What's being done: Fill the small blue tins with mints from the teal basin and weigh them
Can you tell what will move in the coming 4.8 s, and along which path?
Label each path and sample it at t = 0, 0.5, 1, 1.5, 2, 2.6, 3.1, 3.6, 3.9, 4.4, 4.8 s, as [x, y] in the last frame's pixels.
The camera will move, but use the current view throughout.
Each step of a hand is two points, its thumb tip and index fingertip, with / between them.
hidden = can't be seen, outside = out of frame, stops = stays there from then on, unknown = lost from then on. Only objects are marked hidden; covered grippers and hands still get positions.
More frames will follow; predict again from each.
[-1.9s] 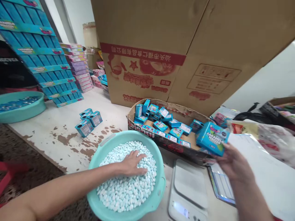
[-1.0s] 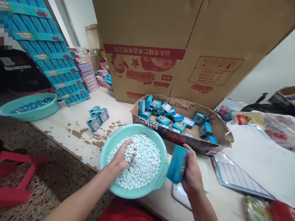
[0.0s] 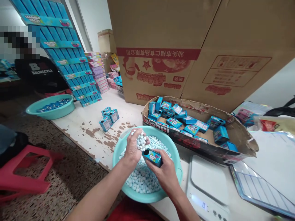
small blue tin: [153, 158] [153, 157] [158, 154] [160, 155] [164, 157] [169, 156] [155, 157] [158, 154] [161, 156] [159, 157] [157, 155]
handful of mints: [142, 141] [147, 144] [151, 143] [153, 147] hidden hidden [150, 143] [152, 146] hidden hidden hidden
left hand: [143, 129]/[140, 131] [150, 129]/[147, 133] [154, 128]/[152, 133] [158, 130]/[155, 134] [152, 129]/[152, 135] [151, 157]/[148, 160] [152, 128]/[149, 133] [156, 127]/[153, 132] [161, 128]/[156, 133] [161, 128]/[156, 133] [156, 127]/[152, 132]
right hand: [148, 159]/[150, 151] [150, 158]/[152, 150] [152, 156]/[155, 149] [155, 156]/[158, 148] [162, 157]/[165, 150] [167, 157]/[170, 150] [152, 158]/[155, 150] [154, 156]/[156, 149] [156, 157]/[158, 149] [155, 158]/[158, 150] [154, 158]/[157, 149]

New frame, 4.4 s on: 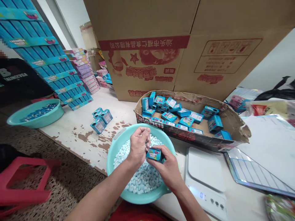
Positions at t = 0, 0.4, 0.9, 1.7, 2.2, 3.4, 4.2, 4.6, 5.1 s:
small blue tin: [154, 155] [152, 153] [204, 157] [211, 162] stops
small blue tin: [215, 123] [215, 123] [215, 123] [216, 121] [216, 106] [150, 154] [151, 150] [152, 149] [160, 149]
handful of mints: hidden hidden hidden hidden [136, 147] [142, 140] [144, 141] hidden hidden
left hand: [151, 126]/[147, 132] [146, 126]/[143, 131] [137, 152]/[136, 144] [148, 160]/[148, 155] [140, 136]/[143, 140] [143, 123]/[142, 129] [147, 123]/[146, 129] [145, 123]/[145, 129] unknown
right hand: [149, 158]/[152, 149] [148, 158]/[151, 148] [206, 156]/[212, 149] [217, 117]/[210, 117] [214, 111]/[219, 106] [149, 153]/[149, 143] [150, 153]/[149, 144] [153, 153]/[153, 145] [160, 151]/[162, 142]

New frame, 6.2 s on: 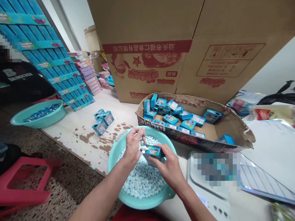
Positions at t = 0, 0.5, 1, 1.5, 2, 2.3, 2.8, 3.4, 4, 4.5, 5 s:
small blue tin: [215, 167] [215, 167] [215, 167] [215, 167] [215, 167] [215, 167] [215, 167] [174, 163] [172, 165] [220, 167] [224, 167]
small blue tin: [153, 153] [153, 153] [154, 152] [163, 155] [188, 153] [184, 156] [187, 153] stops
handful of mints: [143, 146] [140, 146] [137, 145] [135, 145] [138, 151] [139, 152] [137, 154] hidden hidden hidden hidden
left hand: [146, 128]/[143, 133] [149, 128]/[145, 132] [150, 126]/[144, 130] [135, 132]/[136, 136] [140, 142]/[142, 144] [142, 143]/[143, 146] [140, 142]/[140, 147] [152, 126]/[153, 142] [150, 127]/[148, 140] [148, 173]/[145, 168] [146, 152]/[143, 155]
right hand: [150, 157]/[152, 148] [151, 156]/[151, 148] [152, 157]/[153, 147] [164, 159]/[167, 149] [187, 152]/[193, 149] [182, 155]/[186, 153] [213, 165]/[237, 163] [176, 168]/[182, 158] [172, 168]/[177, 158] [221, 164]/[230, 165] [241, 175]/[248, 176]

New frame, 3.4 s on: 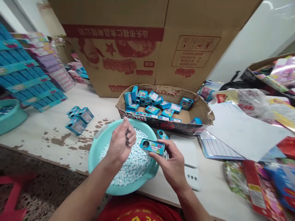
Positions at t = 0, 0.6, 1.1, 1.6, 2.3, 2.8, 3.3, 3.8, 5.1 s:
small blue tin: [152, 147] [149, 149] [189, 144] [190, 142] [190, 142] [190, 142] [190, 142] [190, 142] [193, 141]
small blue tin: [162, 136] [162, 136] [162, 136] [162, 136] [162, 136] [165, 138] [140, 148] [141, 147] [224, 172]
handful of mints: hidden hidden hidden hidden [118, 144] [119, 138] hidden hidden hidden
left hand: [128, 116]/[129, 131] [126, 117]/[126, 131] [132, 162]/[129, 159] [128, 143]/[124, 146] [122, 135]/[121, 138] [123, 121]/[121, 130] [130, 114]/[128, 125] [131, 114]/[129, 126] [189, 142]/[194, 140]
right hand: [152, 151]/[158, 141] [149, 152]/[155, 142] [190, 141]/[197, 140] [203, 146]/[207, 146] [166, 143]/[172, 134] [165, 142]/[170, 133] [139, 149]/[141, 140] [139, 148]/[141, 139] [229, 171]/[239, 167]

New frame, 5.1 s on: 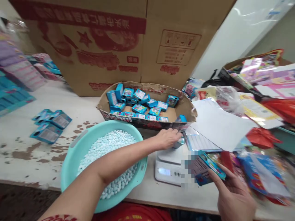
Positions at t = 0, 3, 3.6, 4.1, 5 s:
small blue tin: [178, 141] [74, 127] [70, 128] stops
small blue tin: [206, 168] [174, 144] [174, 144] [135, 151] [126, 152]
left hand: [175, 142]/[179, 139] [76, 126]/[76, 127] [118, 159]/[116, 161] [109, 152]/[112, 150] [105, 153]/[113, 139]

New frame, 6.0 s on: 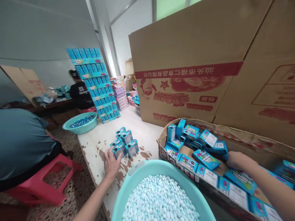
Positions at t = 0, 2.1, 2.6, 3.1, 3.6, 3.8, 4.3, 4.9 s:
small blue tin: [132, 148] [123, 131] stops
small blue tin: [118, 150] [113, 134] [112, 137] stops
small blue tin: hidden hidden [234, 212] outside outside outside outside outside
cluster of small blue tins: [123, 137] [117, 127] [116, 130] stops
handful of mints: hidden hidden hidden hidden [152, 212] [148, 205] [155, 208] [161, 213]
left hand: [121, 152]/[115, 146] [122, 137]/[110, 131] [149, 184]/[153, 173] outside [161, 196]/[161, 204] [155, 186]/[153, 195] [159, 178]/[157, 183] [168, 183]/[164, 187]

